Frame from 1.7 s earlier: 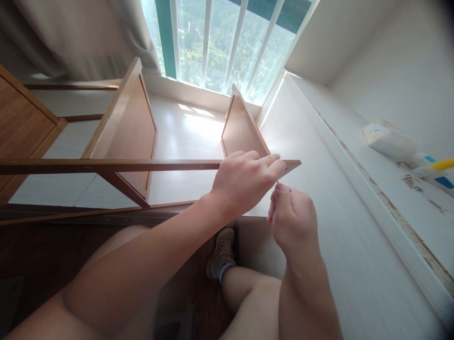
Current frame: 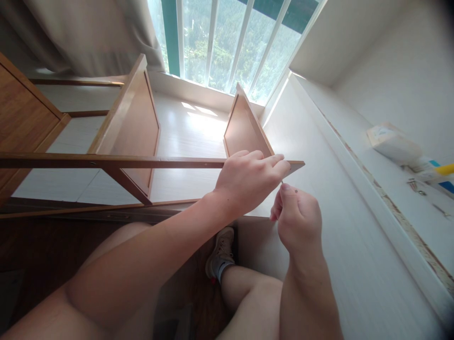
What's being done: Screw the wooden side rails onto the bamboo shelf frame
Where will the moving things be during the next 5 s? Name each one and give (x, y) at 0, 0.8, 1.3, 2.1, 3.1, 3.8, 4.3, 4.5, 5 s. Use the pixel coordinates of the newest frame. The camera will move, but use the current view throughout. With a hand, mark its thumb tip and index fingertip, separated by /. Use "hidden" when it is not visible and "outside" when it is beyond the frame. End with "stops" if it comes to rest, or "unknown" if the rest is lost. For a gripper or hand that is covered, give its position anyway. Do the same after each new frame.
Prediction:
left hand: (274, 173)/(288, 165) (275, 171)/(281, 169) (275, 171)/(277, 172) (275, 174)/(280, 171) (274, 175)/(277, 172) stops
right hand: (283, 184)/(279, 215) (285, 184)/(288, 210) (285, 187)/(290, 213) (283, 185)/(278, 214) (281, 186)/(277, 213) (286, 183)/(289, 210) stops

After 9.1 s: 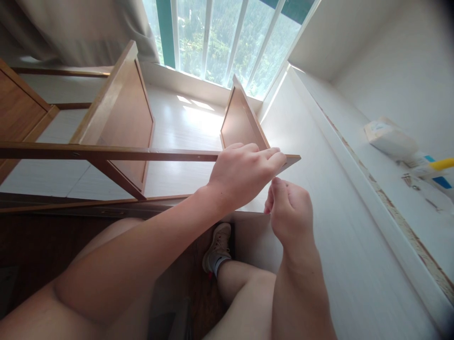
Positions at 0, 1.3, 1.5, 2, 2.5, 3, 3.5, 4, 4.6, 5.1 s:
right hand: (275, 178)/(271, 207) (280, 178)/(285, 203) (280, 179)/(288, 204) (280, 179)/(286, 205) (277, 177)/(271, 207) (281, 178)/(285, 204) (278, 179)/(281, 203) (275, 175)/(268, 205) (279, 177)/(283, 204) (279, 179)/(281, 206)

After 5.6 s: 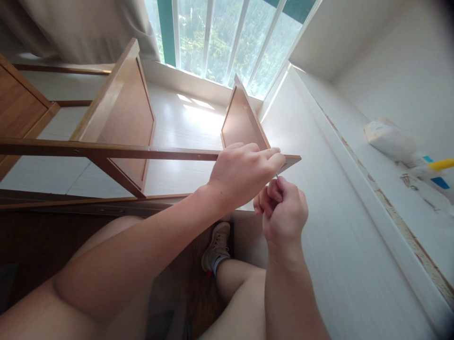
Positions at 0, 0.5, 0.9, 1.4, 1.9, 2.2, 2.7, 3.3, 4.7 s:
right hand: (279, 180)/(282, 204) (275, 176)/(268, 205) (276, 178)/(279, 202) (279, 177)/(284, 204) (277, 179)/(280, 206) (278, 178)/(282, 203) (274, 177)/(277, 205) (278, 178)/(283, 205) (279, 176)/(281, 204)

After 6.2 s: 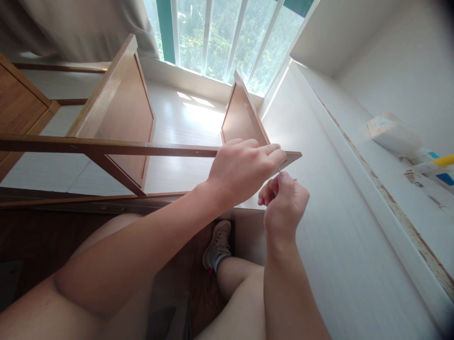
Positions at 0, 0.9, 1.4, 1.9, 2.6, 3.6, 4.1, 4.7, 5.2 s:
small metal hex key: (285, 176) (277, 171) stops
left hand: (277, 163)/(269, 165) (269, 161)/(270, 164) (272, 158)/(269, 163) (272, 158)/(269, 164) (274, 159)/(270, 163) (271, 159)/(272, 161) (266, 157)/(271, 161) (272, 159)/(270, 161) (271, 157)/(268, 163)
right hand: (283, 173)/(273, 199) (276, 170)/(270, 197) (278, 173)/(280, 198) (279, 177)/(280, 202) (272, 172)/(267, 202) (280, 173)/(284, 197) (278, 175)/(279, 198) (274, 173)/(268, 201) (273, 173)/(274, 200)

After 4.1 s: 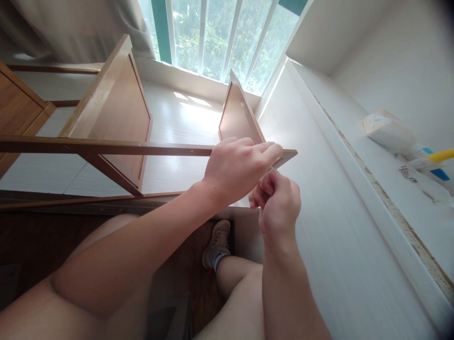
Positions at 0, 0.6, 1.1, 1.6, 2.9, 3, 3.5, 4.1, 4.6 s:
left hand: (262, 155)/(266, 159) (267, 157)/(266, 159) (266, 155)/(263, 161) (271, 156)/(265, 161) (269, 156)/(263, 162) stops
right hand: (274, 172)/(275, 196) (269, 171)/(264, 199) (269, 171)/(270, 197) (274, 172)/(280, 198) (269, 170)/(265, 198) (269, 170)/(266, 198) (270, 171)/(273, 196) (272, 172)/(276, 198) (269, 171)/(268, 197)

